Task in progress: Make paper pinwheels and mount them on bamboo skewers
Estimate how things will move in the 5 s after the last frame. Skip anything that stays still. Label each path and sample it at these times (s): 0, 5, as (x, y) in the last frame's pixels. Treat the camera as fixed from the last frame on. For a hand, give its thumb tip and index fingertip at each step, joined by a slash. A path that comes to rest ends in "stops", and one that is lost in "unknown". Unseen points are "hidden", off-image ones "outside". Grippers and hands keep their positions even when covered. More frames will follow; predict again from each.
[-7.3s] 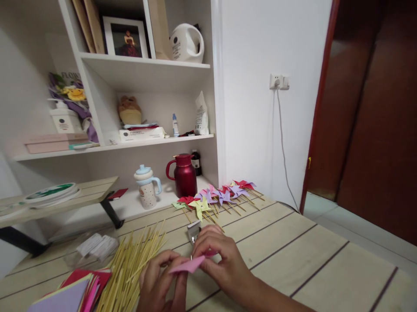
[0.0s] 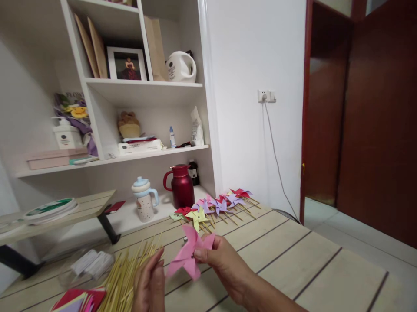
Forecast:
pink paper pinwheel: (192, 252) (193, 283)
left hand: (154, 263)/(161, 252) (177, 292)/(187, 272)
right hand: (194, 257)/(195, 252) (195, 268)/(190, 274)

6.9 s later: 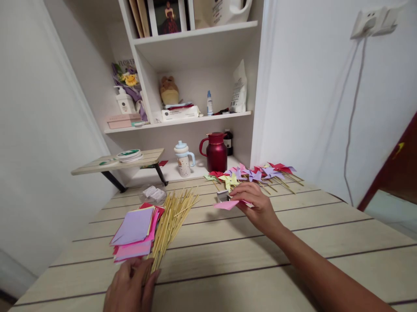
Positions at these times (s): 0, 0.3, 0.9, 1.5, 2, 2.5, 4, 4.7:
pink paper pinwheel: (232, 204) (231, 204) (232, 204) (231, 205) (231, 206) (232, 205) (238, 194) (235, 199)
bamboo skewer: hidden hidden hidden hidden hidden hidden (190, 203) (210, 216)
left hand: (153, 271)/(154, 263) (154, 262)/(162, 260) (162, 233)/(160, 239) (160, 231)/(163, 231) (162, 231)/(170, 228) (173, 232)/(183, 233) (175, 188)/(177, 191) (212, 196)/(216, 205)
right hand: (235, 200)/(231, 201) (235, 200)/(231, 201) (236, 199)/(232, 201) (235, 199)/(232, 202) (235, 200)/(232, 203) (237, 199)/(233, 201) (241, 191)/(240, 195) (239, 195)/(238, 198)

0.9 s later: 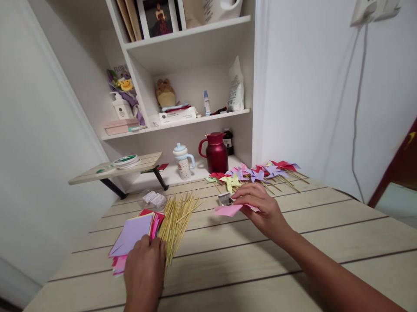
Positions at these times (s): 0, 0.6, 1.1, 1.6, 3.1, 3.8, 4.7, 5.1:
pink paper pinwheel: (233, 209) (233, 210) (232, 211) (233, 210) (239, 199) (236, 204) (235, 206) (230, 213)
bamboo skewer: hidden hidden hidden hidden (189, 209) (211, 222) (201, 219) (198, 223)
left hand: (162, 241)/(160, 248) (160, 239)/(164, 239) (162, 240)/(170, 236) (173, 240)/(185, 240) (173, 194)/(175, 197) (212, 201)/(217, 210) (197, 200)/(204, 207) (197, 203)/(202, 206)
right hand: (237, 203)/(233, 206) (237, 203)/(234, 207) (236, 205)/(233, 208) (238, 204)/(234, 206) (242, 195)/(241, 199) (240, 200)/(239, 202) (238, 202)/(237, 205) (234, 207)/(233, 209)

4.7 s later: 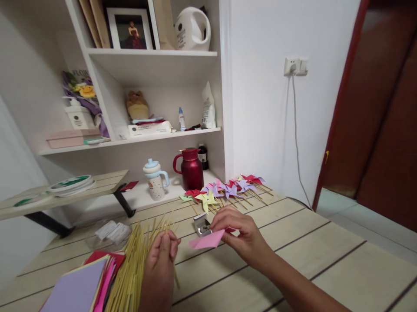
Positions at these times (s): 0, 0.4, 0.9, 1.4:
pink paper pinwheel: (211, 238) (206, 248) (203, 249) (203, 236)
bamboo skewer: (172, 260) (168, 264) (161, 253) (163, 255)
left hand: (168, 233)/(176, 241) (167, 237)/(175, 238) (158, 238)/(167, 235) (162, 239)/(170, 237)
right hand: (214, 232)/(213, 236) (210, 239)/(209, 243) (207, 240)/(206, 244) (201, 240)/(207, 240)

